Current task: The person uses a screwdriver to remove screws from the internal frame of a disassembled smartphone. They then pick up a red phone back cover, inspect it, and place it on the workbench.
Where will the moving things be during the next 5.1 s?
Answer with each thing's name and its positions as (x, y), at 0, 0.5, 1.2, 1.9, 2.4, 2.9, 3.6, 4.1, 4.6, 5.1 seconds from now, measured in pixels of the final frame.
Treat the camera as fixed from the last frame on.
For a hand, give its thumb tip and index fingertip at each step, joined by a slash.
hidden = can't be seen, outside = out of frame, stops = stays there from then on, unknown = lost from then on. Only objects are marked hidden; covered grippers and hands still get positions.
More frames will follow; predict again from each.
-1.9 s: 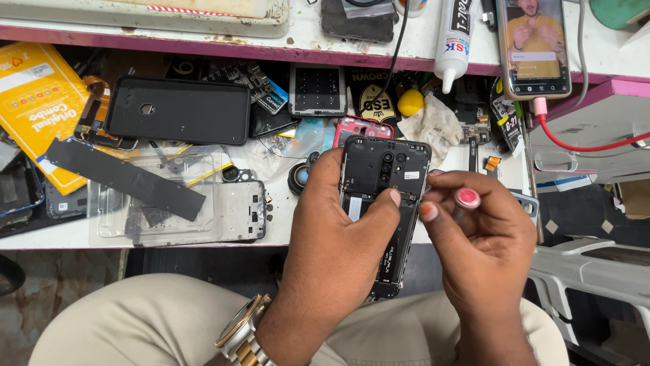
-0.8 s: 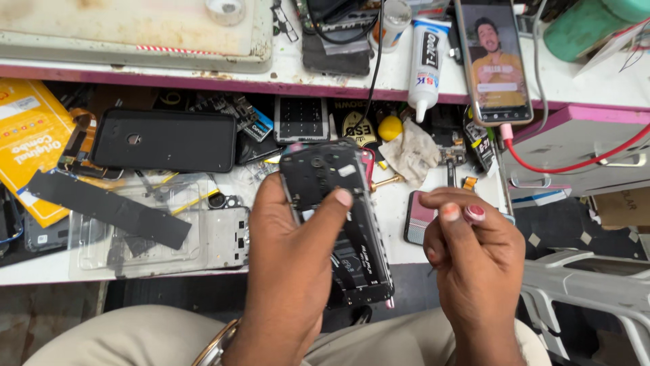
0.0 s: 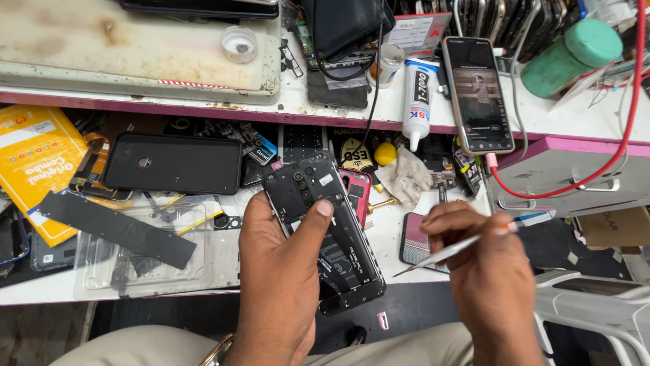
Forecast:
disassembled black smartphone: (325, 234) (278, 200) (288, 207) (347, 249) (367, 262) (364, 261) (363, 261) (362, 262) (358, 266) (359, 268)
silver screwdriver with red cap: (457, 248) (401, 246) (393, 241) (479, 244) (480, 243) (468, 248) (456, 246) (448, 244) (436, 240) (437, 243)
left hand: (326, 206)/(315, 188) (267, 202)/(257, 162) (273, 203)/(201, 150) (358, 247)/(370, 229) (396, 264)/(395, 257) (395, 267)/(395, 248) (390, 268)/(385, 218) (369, 265)/(378, 224) stops
right hand: (507, 215)/(437, 224) (383, 260)/(408, 200) (385, 256)/(394, 207) (460, 248)/(516, 206) (462, 246)/(521, 212) (438, 255)/(512, 222) (429, 242)/(496, 226) (432, 240)/(470, 228) (422, 247)/(453, 225) (419, 235)/(453, 226)

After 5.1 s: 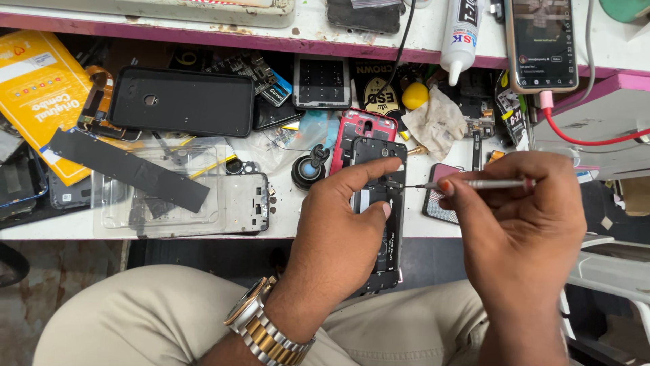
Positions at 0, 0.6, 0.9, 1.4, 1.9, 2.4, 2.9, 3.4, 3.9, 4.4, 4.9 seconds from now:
disassembled black smartphone: (378, 211) (287, 139) (293, 144) (298, 146) (298, 149) (342, 180) (377, 208) (377, 204) (376, 201) (385, 208) (400, 219)
silver screwdriver with red cap: (474, 185) (409, 193) (408, 195) (423, 187) (448, 181) (511, 175) (511, 187) (508, 189) (509, 190) (508, 193) (503, 197)
left hand: (387, 207)/(402, 165) (288, 126)/(267, 64) (295, 129)/(287, 79) (293, 126)/(288, 89) (303, 129)/(305, 100) (366, 178)/(377, 161) (412, 207)/(414, 189) (406, 200)/(410, 190) (406, 195)/(409, 186) (415, 204)/(417, 191) (417, 240)/(418, 235)
right hand: (452, 175)/(497, 164) (391, 201)/(405, 176) (390, 204)/(404, 178) (404, 187)/(425, 160) (438, 167)/(470, 157) (524, 181)/(548, 161) (519, 180)/(549, 177) (515, 183)/(551, 179) (498, 187)/(553, 179) (499, 190)/(566, 175) (482, 193)/(556, 182)

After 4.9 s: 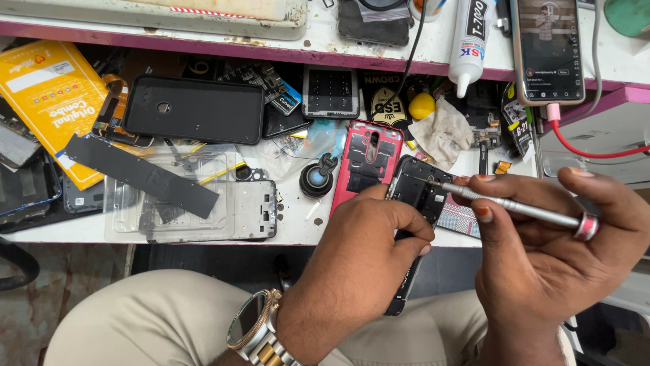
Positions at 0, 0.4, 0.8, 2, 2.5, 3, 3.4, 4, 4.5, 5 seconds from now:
disassembled black smartphone: (409, 226) (405, 227) (407, 210) (408, 242) (407, 248) (409, 240) (395, 207) (396, 209) (391, 204) (400, 221)
silver screwdriver with red cap: (513, 205) (500, 210) (498, 211) (500, 202) (497, 200) (504, 195) (528, 204) (535, 206) (525, 203) (545, 219)
left hand: (426, 246)/(427, 241) (419, 245)/(419, 244) (415, 247)/(415, 248) (419, 260)/(418, 261) (427, 258)/(423, 257) (427, 247)/(427, 249) (422, 205)/(423, 200) (423, 212)/(422, 207) (416, 208)/(414, 198) (433, 228)/(425, 168)
right hand: (492, 201)/(566, 191) (480, 203)/(547, 189) (478, 215)/(547, 191) (481, 189)/(526, 183) (471, 188)/(519, 168) (480, 195)/(592, 147) (500, 208)/(603, 174) (515, 204)/(600, 176) (491, 210)/(585, 179) (509, 220)/(601, 194)

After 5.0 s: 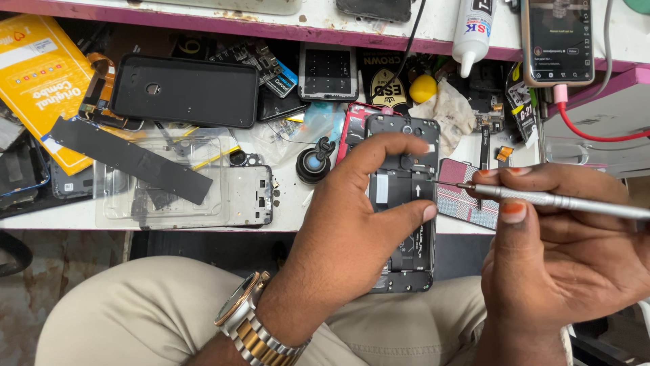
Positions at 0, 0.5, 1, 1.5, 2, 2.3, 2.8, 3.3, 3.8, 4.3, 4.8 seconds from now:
disassembled black smartphone: (401, 203) (406, 218) (397, 219) (391, 217) (387, 217) (387, 211) (271, 105) (272, 104) (285, 110) (282, 116) (394, 193)
silver screwdriver with red cap: (554, 200) (532, 206) (490, 192) (483, 184) (475, 183) (479, 181) (414, 195) (398, 199) (384, 198) (450, 182) (537, 183)
left hand: (436, 210)/(428, 147) (401, 202)/(382, 132) (401, 200)/(382, 129) (389, 184)/(379, 136) (385, 182)/(375, 135) (382, 179)/(369, 130) (242, 111)/(170, 53) (254, 109)/(233, 73) (261, 113)/(185, 66) (287, 116)/(284, 68) (426, 200)/(431, 180)
right hand: (515, 202)/(615, 174) (496, 206)/(618, 187) (459, 193)/(537, 158) (466, 178)/(514, 170) (447, 187)/(494, 166) (458, 180)/(517, 147) (400, 202)/(411, 164) (385, 205)/(394, 175) (378, 204)/(385, 173) (447, 180)/(474, 152) (546, 179)/(593, 152)

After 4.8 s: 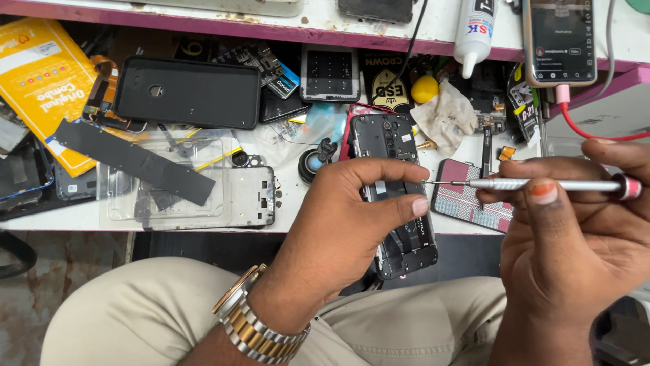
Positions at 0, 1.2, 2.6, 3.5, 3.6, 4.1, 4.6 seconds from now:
disassembled black smartphone: (394, 195) (396, 191) (411, 218) (410, 229) (407, 229) (420, 221) (416, 194)
silver screwdriver with red cap: (536, 185) (534, 186) (514, 196) (512, 188) (509, 184) (536, 184) (563, 214)
left hand: (426, 203)/(431, 183) (417, 193)/(429, 183) (429, 227)/(431, 221) (427, 235)/(432, 236) (420, 235)/(424, 233) (446, 227)/(443, 220) (442, 211)/(439, 197)
right hand: (545, 181)/(592, 154) (533, 185)/(577, 171) (487, 191)/(567, 169) (484, 176)/(542, 156) (485, 187)/(534, 159) (509, 177)/(615, 142) (553, 200)/(532, 211)

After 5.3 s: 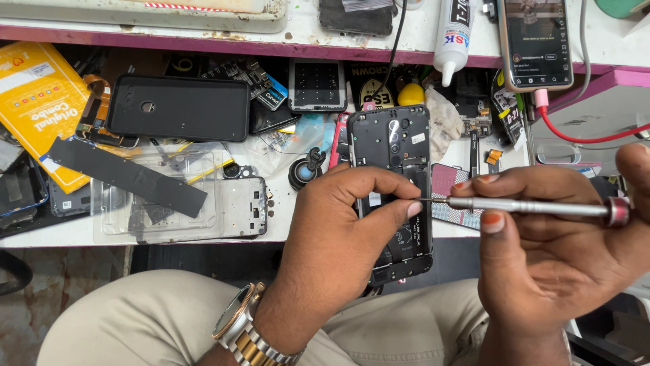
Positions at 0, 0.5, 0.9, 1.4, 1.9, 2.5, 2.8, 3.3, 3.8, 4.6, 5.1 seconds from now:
disassembled black smartphone: (391, 195) (410, 234) (408, 237) (404, 240) (403, 246) (401, 247) (398, 249) (274, 122) (270, 128) (270, 129) (276, 130)
silver screwdriver with red cap: (528, 206) (529, 209) (519, 203) (508, 186) (502, 187) (495, 185) (492, 187) (433, 199) (400, 211) (409, 203) (410, 202)
left hand: (416, 209)/(416, 196) (426, 246)/(434, 231) (422, 253)/(430, 243) (415, 252)/(423, 242) (416, 256)/(425, 248) (415, 256)/(421, 250) (412, 255)/(420, 249) (297, 120)/(296, 90) (278, 131)/(280, 93) (278, 131)/(284, 93) (287, 133)/(288, 95)
right hand: (499, 218)/(610, 186) (500, 214)/(633, 189) (481, 210)/(590, 185) (485, 178)/(546, 169) (487, 171)/(533, 169) (469, 175)/(521, 159) (467, 176)/(524, 164) (422, 195)/(438, 165) (390, 210)/(397, 183) (401, 200)/(414, 173) (404, 197)/(417, 170)

